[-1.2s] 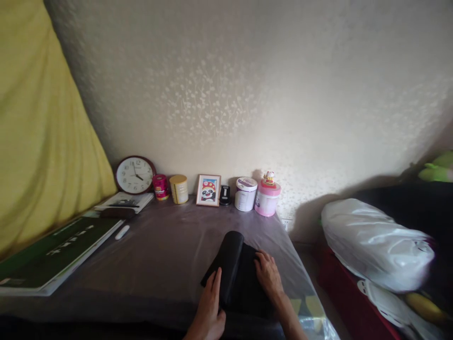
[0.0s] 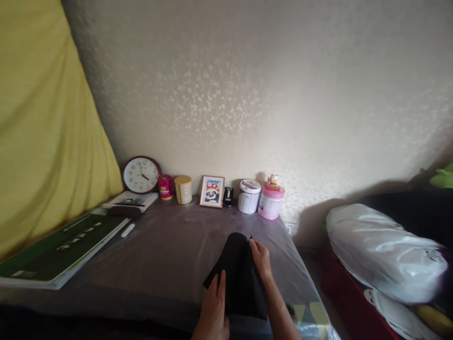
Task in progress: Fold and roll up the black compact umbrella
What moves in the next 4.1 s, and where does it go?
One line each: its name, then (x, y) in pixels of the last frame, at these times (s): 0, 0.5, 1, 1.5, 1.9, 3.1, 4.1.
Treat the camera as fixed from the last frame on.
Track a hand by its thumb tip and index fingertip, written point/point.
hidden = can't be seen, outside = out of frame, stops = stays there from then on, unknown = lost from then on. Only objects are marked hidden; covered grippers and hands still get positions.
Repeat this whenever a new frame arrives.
left hand: (220, 322)/(222, 273) (219, 322)/(223, 278) (224, 315)/(228, 278) (213, 311)/(224, 275) (214, 315)/(224, 275) (214, 311)/(217, 267) (216, 322)/(221, 273)
right hand: (251, 238)/(247, 244) (232, 240)/(228, 242) (223, 250)/(219, 255) (228, 247)/(222, 246) (242, 236)/(239, 232) (259, 250)/(258, 259) (243, 235)/(240, 239)

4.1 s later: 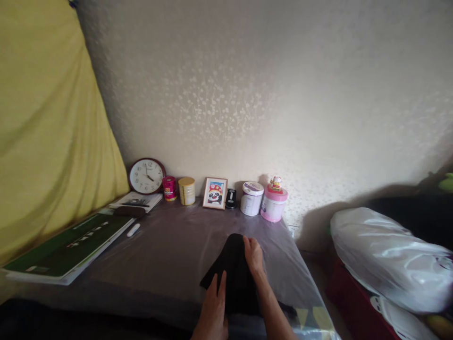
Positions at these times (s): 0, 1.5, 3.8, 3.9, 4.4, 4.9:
left hand: (218, 324)/(223, 274) (211, 303)/(224, 274) (221, 309)/(220, 274) (220, 311)/(218, 275) (220, 312)/(218, 275) (222, 319)/(220, 275)
right hand: (246, 237)/(243, 241) (228, 247)/(222, 246) (256, 279)/(252, 276) (266, 269)/(258, 270) (255, 258)/(255, 258) (230, 247)/(231, 244)

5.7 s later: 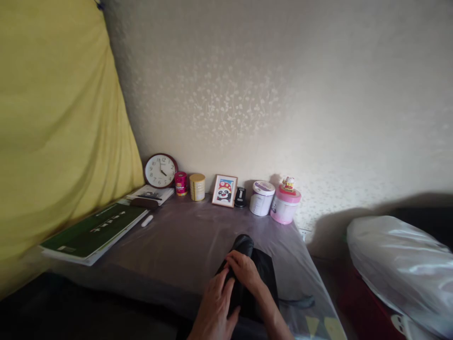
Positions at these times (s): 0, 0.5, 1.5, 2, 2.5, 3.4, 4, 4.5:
black compact umbrella: (246, 280) (246, 277) (247, 276) (249, 276) (249, 276) (242, 274) (239, 274) (244, 273)
left hand: (230, 305)/(233, 280) (221, 319)/(234, 276) (222, 316)/(231, 275) (223, 317)/(230, 274) (224, 318)/(231, 273) (223, 322)/(229, 274) (225, 308)/(231, 284) (223, 314)/(236, 274)
right hand: (229, 256)/(225, 263) (235, 254)/(230, 254) (254, 238)/(251, 235) (271, 265)/(269, 265) (269, 264)/(267, 264) (242, 241)/(241, 242) (232, 251)/(228, 251) (233, 257)/(227, 257)

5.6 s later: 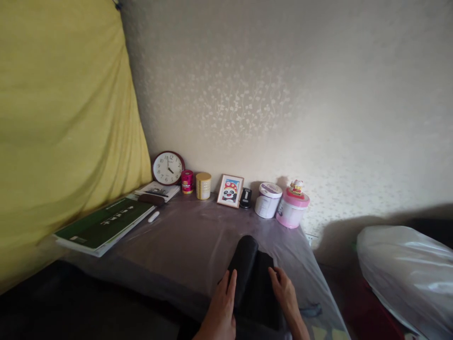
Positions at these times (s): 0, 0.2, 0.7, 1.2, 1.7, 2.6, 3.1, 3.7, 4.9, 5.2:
black compact umbrella: (249, 278) (249, 276) (245, 275) (242, 274) (240, 276) (242, 278) (244, 275) (245, 277) (239, 275) (238, 275)
left hand: (224, 317)/(234, 272) (224, 316)/(234, 272) (223, 316)/(233, 273) (222, 316)/(231, 276) (222, 311)/(221, 274) (227, 309)/(227, 277) (229, 305)/(229, 273) (223, 312)/(226, 272) (223, 312)/(225, 274) (224, 310)/(223, 280)
right hand: (271, 269)/(270, 268) (270, 269)/(270, 267) (252, 250)/(251, 248) (241, 249)/(241, 245) (235, 253)/(232, 258) (240, 246)/(233, 244) (268, 245)/(263, 242) (279, 268)/(276, 264) (241, 253)/(238, 252) (236, 259)/(231, 259)

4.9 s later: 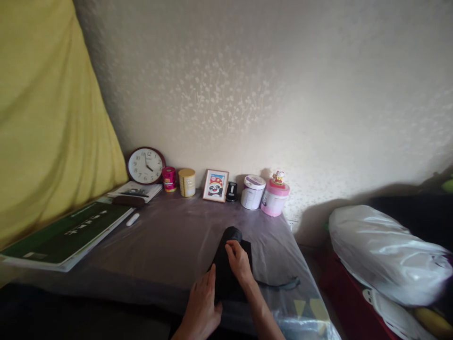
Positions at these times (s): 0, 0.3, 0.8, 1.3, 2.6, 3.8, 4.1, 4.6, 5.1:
left hand: (214, 303)/(215, 267) (214, 301)/(212, 273) (215, 301)/(217, 263) (212, 305)/(217, 265) (214, 300)/(217, 263) (218, 294)/(221, 265) (213, 299)/(219, 267) stops
right hand: (228, 245)/(226, 244) (224, 251)/(219, 252) (222, 255)/(217, 257) (224, 244)/(217, 243) (236, 253)/(240, 242) (220, 285)/(212, 282) (226, 266)/(221, 256) (229, 238)/(224, 231) unknown

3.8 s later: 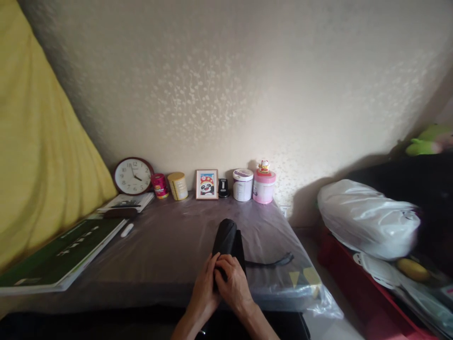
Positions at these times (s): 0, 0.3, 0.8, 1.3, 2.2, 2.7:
right hand: (219, 271)/(211, 269) (223, 253)/(217, 246) (224, 229)/(219, 224) unknown

